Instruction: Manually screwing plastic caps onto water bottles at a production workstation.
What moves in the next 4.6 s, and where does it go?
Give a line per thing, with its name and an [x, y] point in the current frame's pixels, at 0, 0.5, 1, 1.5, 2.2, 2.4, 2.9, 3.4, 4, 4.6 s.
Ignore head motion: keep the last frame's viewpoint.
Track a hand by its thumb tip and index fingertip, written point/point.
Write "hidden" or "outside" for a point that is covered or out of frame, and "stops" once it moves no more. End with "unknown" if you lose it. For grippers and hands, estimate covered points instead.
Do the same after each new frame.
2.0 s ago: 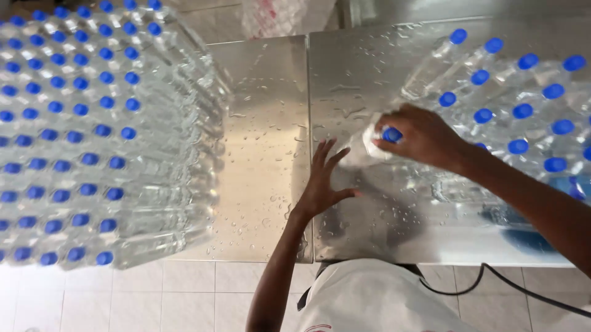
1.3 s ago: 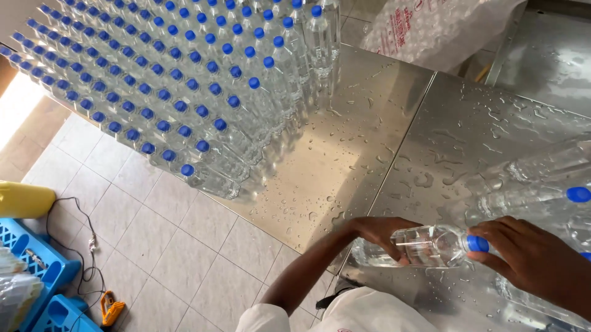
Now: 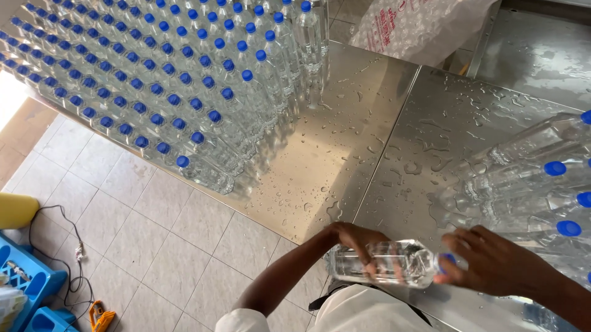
clear water bottle with blue cap: [388, 263] [375, 239] [374, 185] [321, 76] [305, 62] stops
clear water bottle with blue cap: [511, 175] [511, 175] [511, 175] [511, 175] [511, 175] [511, 175] [469, 192] [431, 236] [413, 240] [438, 251]
left hand: [369, 271]/[399, 264] [370, 244]/[390, 224] [376, 201]/[373, 166] [316, 197]/[298, 175] [319, 214]/[312, 193] [344, 212]/[343, 193] [423, 230]/[425, 199] [427, 254]/[429, 220] [422, 242]/[419, 232] [421, 265]/[438, 253]
right hand: [439, 283]/[444, 261] [434, 202]/[442, 228] [406, 160]/[408, 166] [316, 52]/[324, 47] [334, 93]/[337, 80] [469, 144]/[476, 133] [486, 182]/[505, 178] [469, 214]/[475, 204] [468, 272]/[466, 262] [490, 235]/[480, 217]

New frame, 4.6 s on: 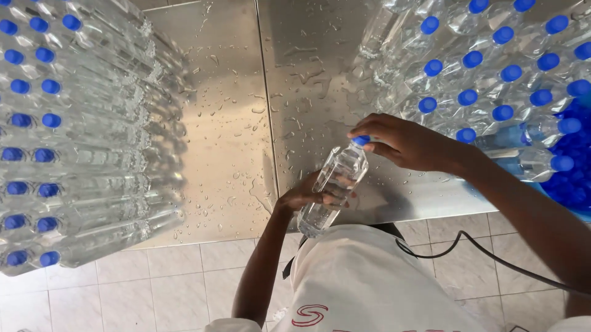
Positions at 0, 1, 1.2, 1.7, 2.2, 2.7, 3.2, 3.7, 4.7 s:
clear water bottle with blue cap: [333, 188] [314, 239] [304, 201] [272, 161] [159, 104] [143, 90] [129, 78] stops
clear water bottle with blue cap: [402, 120] [402, 120] [402, 120] hidden hidden hidden [401, 124] [374, 161] [354, 191]
left hand: [332, 204]/[348, 178] [298, 242]/[335, 242] [306, 218]/[308, 184] [282, 180]/[262, 144] [228, 217]/[205, 206] [242, 209]/[221, 193] [338, 188]/[332, 158] [379, 191]/[354, 150] [367, 215]/[356, 180]
right hand: [368, 147]/[354, 133] [350, 216]/[357, 201] [341, 148]/[359, 164] [280, 131]/[286, 127] [128, 91]/[126, 79] [142, 81]/[139, 73] [411, 115]/[414, 106] [382, 147]/[395, 138] [401, 164]/[390, 151]

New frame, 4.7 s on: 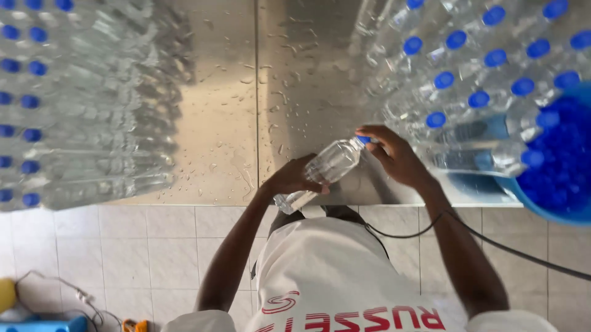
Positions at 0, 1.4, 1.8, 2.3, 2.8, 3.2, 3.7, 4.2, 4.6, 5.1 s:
clear water bottle with blue cap: [325, 170] [313, 179] [291, 205] [277, 170] [160, 120] [115, 68] [117, 76] stops
clear water bottle with blue cap: [406, 136] [406, 136] [406, 136] hidden hidden hidden hidden [402, 140] [354, 149] [302, 168]
left hand: [330, 192]/[328, 159] [300, 206]/[313, 157] [285, 217]/[314, 180] [273, 185]/[276, 149] [172, 156]/[142, 134] [177, 222]/[173, 211] [182, 179]/[180, 165] [272, 172]/[271, 152] [310, 191]/[310, 157] [302, 186]/[309, 150]
right hand: [367, 145]/[359, 131] [365, 161]/[368, 150] [343, 184]/[356, 180] [303, 151]/[314, 173] [131, 89]/[141, 75] [79, 46]/[87, 37] [213, 109]/[219, 95] [435, 136]/[449, 132] [369, 140]/[384, 140] [323, 134]/[325, 127]

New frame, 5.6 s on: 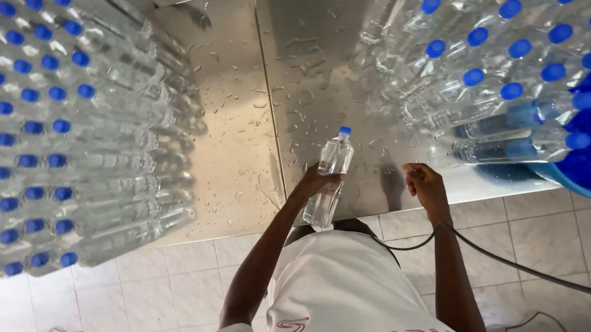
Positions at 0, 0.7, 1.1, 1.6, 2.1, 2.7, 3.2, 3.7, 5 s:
clear water bottle with blue cap: [330, 180] [331, 176] [327, 178] [310, 212] [318, 200] [314, 207] [308, 211] [268, 248] [152, 150]
left hand: [349, 175]/[333, 165] [348, 177]/[338, 166] [335, 199]/[337, 166] [307, 235]/[331, 198] [320, 230]/[324, 182] [305, 234]/[332, 195] [304, 231]/[326, 192] [260, 259]/[298, 241] [207, 213]/[189, 205]
right hand: [408, 172]/[405, 167] [380, 150]/[375, 147] [379, 147]/[378, 124] [363, 201]/[354, 180] [360, 171]/[383, 191] [368, 205]/[364, 183] [350, 179]/[364, 186] [296, 239]/[306, 220] [118, 134]/[124, 121]

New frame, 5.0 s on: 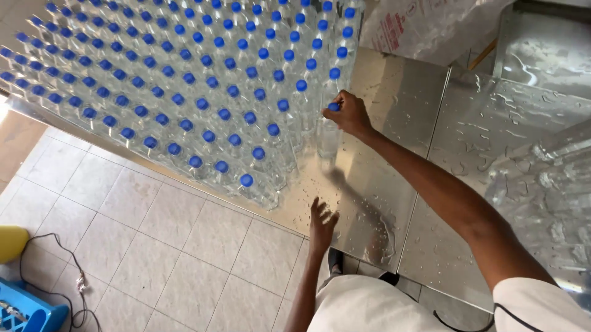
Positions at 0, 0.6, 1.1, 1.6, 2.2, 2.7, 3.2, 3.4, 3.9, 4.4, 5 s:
clear water bottle with blue cap: [329, 138] [338, 123] stops
clear water bottle with blue cap: [582, 197] [582, 197] [582, 197] [537, 211] [468, 258] [471, 256] [500, 266] [499, 273] [483, 268] [458, 269] [441, 272]
left hand: [339, 213]/[317, 198] [349, 203]/[342, 201] [408, 224]/[406, 208] [465, 249]/[458, 225] [492, 263]/[480, 251] [508, 258]/[486, 255] [510, 285]/[510, 260] [508, 293]/[513, 269] [504, 290]/[500, 265] [472, 289]/[470, 257] [457, 272]/[461, 275]
right hand: [324, 113]/[333, 107] [383, 172]/[383, 159] outside [564, 205]/[576, 204] [526, 228]/[520, 219] [545, 260]/[537, 256] [572, 251]/[564, 232] [577, 283]/[566, 262] [576, 262]/[580, 287] [527, 287]/[526, 272] [530, 249]/[533, 272]

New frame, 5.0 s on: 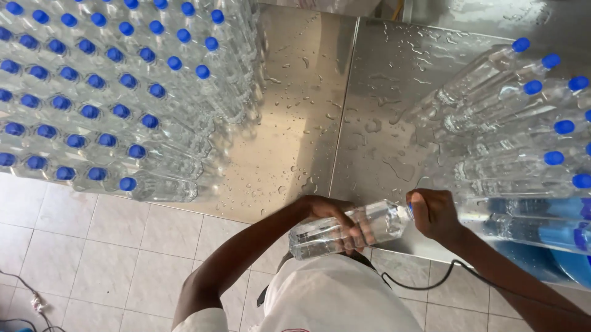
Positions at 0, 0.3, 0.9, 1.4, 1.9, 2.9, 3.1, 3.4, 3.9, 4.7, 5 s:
clear water bottle with blue cap: [349, 231] [350, 220] [299, 183] [210, 141] [211, 130] stops
clear water bottle with blue cap: [486, 109] [486, 109] [486, 109] [486, 109] [486, 109] [423, 167] [409, 199] [383, 196] [384, 198] [377, 212] [355, 226]
left hand: [356, 231]/[366, 230] [356, 241]/[355, 214] [307, 200]/[300, 162] [224, 153]/[231, 149] [238, 160]/[234, 148] [380, 205]/[374, 162] [401, 225]/[403, 179] [401, 208]/[374, 190] [403, 209]/[382, 190] [367, 236]/[387, 206] [341, 243]/[365, 221]
right hand: [416, 197]/[421, 217] [391, 212]/[391, 216] [308, 177]/[315, 168] [200, 122]/[201, 108] [400, 167]/[396, 161] [444, 162]/[455, 156] [441, 175]/[443, 170] [449, 180]/[441, 177] [442, 187]/[438, 182] [424, 191]/[427, 195] [415, 211]/[419, 195]

